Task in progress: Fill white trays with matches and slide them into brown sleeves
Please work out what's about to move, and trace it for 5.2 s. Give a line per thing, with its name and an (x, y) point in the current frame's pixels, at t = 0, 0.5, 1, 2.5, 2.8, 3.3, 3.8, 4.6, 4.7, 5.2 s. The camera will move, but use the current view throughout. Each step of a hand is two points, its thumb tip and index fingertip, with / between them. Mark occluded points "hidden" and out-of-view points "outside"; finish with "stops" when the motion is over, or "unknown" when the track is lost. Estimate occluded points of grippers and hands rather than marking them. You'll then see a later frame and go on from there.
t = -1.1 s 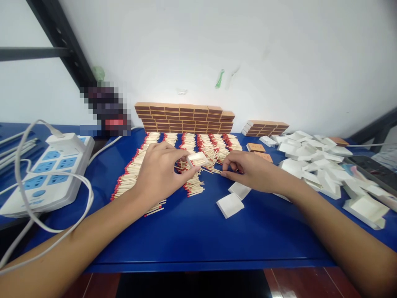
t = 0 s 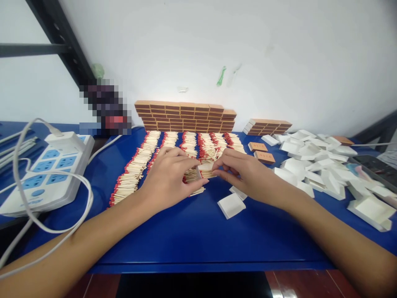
white tray with matches: (207, 170) (199, 157) (199, 158) (200, 159) (200, 160) (200, 159) (198, 162) (199, 159) (197, 157) (197, 155)
left hand: (206, 178)/(201, 169) (199, 165)/(190, 157) (201, 166)/(192, 157) (200, 168)/(192, 159) (200, 168)/(192, 158) (200, 168)/(192, 159) (196, 169)/(191, 163) (201, 170)/(194, 161) (199, 165)/(190, 157) (198, 163)/(188, 157)
right hand: (217, 169)/(216, 173) (221, 169)/(223, 174) (213, 173)/(220, 176) (216, 174)/(220, 177) (216, 174)/(221, 178) (215, 171)/(216, 175) (215, 173)/(216, 176) (221, 160)/(223, 163) (223, 163)/(227, 166) (216, 169)/(217, 170)

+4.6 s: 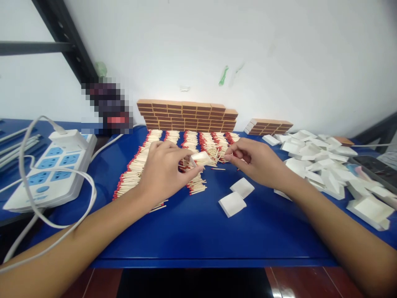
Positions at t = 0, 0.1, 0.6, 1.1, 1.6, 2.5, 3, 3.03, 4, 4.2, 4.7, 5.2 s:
white tray with matches: (200, 158) (199, 155) (199, 154) (198, 156) (208, 169) (201, 158) (201, 158) (201, 159) (203, 158) (198, 152) stops
left hand: (202, 168)/(196, 160) (200, 163)/(192, 155) (199, 162)/(189, 155) (198, 163)/(189, 156) (206, 176)/(200, 169) (201, 164)/(192, 157) (201, 165)/(192, 156) (200, 165)/(192, 156) (204, 167)/(195, 160) (199, 158)/(189, 153) stops
right hand: (223, 158)/(224, 162) (224, 162)/(228, 165) (217, 167)/(218, 169) (222, 167)/(223, 171) (218, 165)/(218, 168) (221, 162)/(222, 163) (226, 165)/(229, 170) (226, 165)/(229, 171) (221, 159)/(221, 162) (215, 166)/(218, 169) stops

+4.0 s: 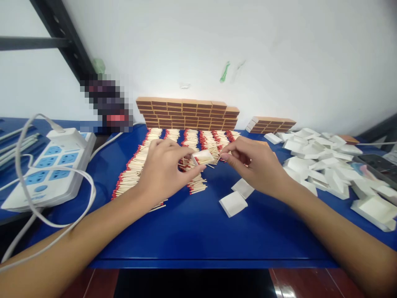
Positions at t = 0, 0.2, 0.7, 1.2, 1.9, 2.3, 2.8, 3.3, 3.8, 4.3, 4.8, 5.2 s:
white tray with matches: (203, 157) (198, 151) (198, 151) (199, 152) (207, 165) (197, 150) (199, 152) (199, 152) (202, 161) (208, 162) (198, 152) (199, 152)
left hand: (204, 166)/(195, 159) (199, 157)/(189, 151) (199, 158)/(189, 152) (198, 159)/(190, 153) (207, 174)/(201, 164) (198, 156)/(189, 151) (199, 159)/(191, 152) (198, 158)/(190, 153) (200, 169)/(195, 161) (207, 171)/(201, 161) (200, 158)/(189, 153) (200, 159)/(190, 152)
right hand: (221, 158)/(221, 161) (215, 165)/(218, 168) (217, 165)/(218, 168) (216, 166)/(217, 169) (218, 164)/(218, 167) (211, 166)/(220, 170) (215, 169)/(218, 172) (212, 166)/(216, 171) (227, 161)/(231, 165) (222, 159)/(220, 160) (213, 166)/(213, 166) (215, 166)/(217, 169)

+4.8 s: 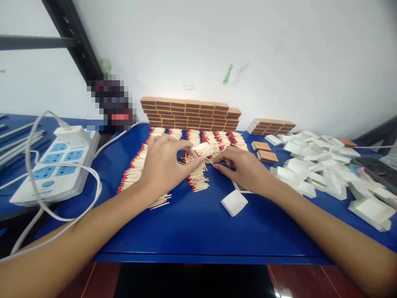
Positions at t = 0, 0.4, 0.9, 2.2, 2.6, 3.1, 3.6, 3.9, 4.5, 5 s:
white tray with matches: (202, 151) (202, 151) (202, 152) (202, 154) (207, 164) (213, 168) (203, 153) (204, 153) (203, 159) (205, 156)
red-tipped match: hidden hidden hidden hidden hidden hidden (218, 173) (214, 170) (222, 162) hidden
left hand: (203, 157)/(193, 152) (203, 158)/(194, 151) (203, 159)/(194, 151) (203, 162)/(195, 153) (206, 172)/(201, 163) (213, 177)/(208, 167) (204, 160)/(195, 153) (203, 161)/(195, 152) (203, 168)/(198, 158) (205, 164)/(198, 155)
right hand: (216, 166)/(215, 166) (217, 166)/(219, 169) (222, 166)/(224, 170) (225, 166)/(229, 171) (224, 162)/(229, 168) (221, 163)/(222, 168) (222, 170)/(227, 175) (218, 168)/(221, 169) (228, 160)/(231, 164) (225, 157)/(223, 160)

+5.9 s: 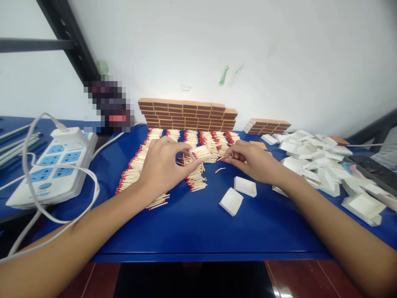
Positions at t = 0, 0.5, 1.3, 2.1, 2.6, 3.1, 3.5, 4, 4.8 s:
white tray with matches: (200, 153) (201, 153) (201, 155) (208, 162) (202, 153) (201, 154) stops
left hand: (200, 160)/(191, 154) (200, 160)/(192, 154) (200, 161)/(192, 155) (206, 170)/(200, 159) (201, 160)/(193, 155) stops
right hand: (227, 159)/(227, 161) (223, 161)/(225, 164) (222, 168)/(228, 174) (224, 157)/(222, 159) (227, 160)/(227, 163) (233, 161)/(235, 165) (232, 163)/(236, 166) (233, 163)/(237, 167) (233, 158)/(238, 162)

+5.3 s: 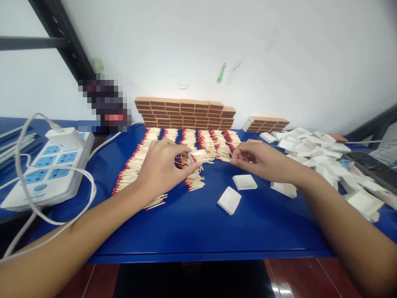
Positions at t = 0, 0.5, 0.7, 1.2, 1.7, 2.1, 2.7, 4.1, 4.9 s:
white tray with matches: (199, 156) (201, 159) (201, 158) (204, 163) (206, 167) (211, 175) (212, 171) (198, 155) (200, 159)
red-tipped match: hidden (230, 150) (231, 143) (227, 160) (216, 166) (212, 170) hidden hidden hidden
left hand: (198, 164)/(192, 156) (199, 166)/(194, 155) (200, 166)/(194, 155) (202, 171)/(199, 159) (203, 174)/(200, 161) (208, 184)/(206, 172) (210, 179)/(206, 168) (199, 163)/(191, 155) (199, 166)/(194, 154)
right hand: (231, 160)/(237, 164) (231, 152)/(238, 156) (233, 147)/(240, 151) (226, 160)/(232, 164) (222, 166)/(228, 172) (217, 174)/(223, 177) (219, 168)/(226, 173) (227, 160)/(232, 164) (222, 172)/(226, 171)

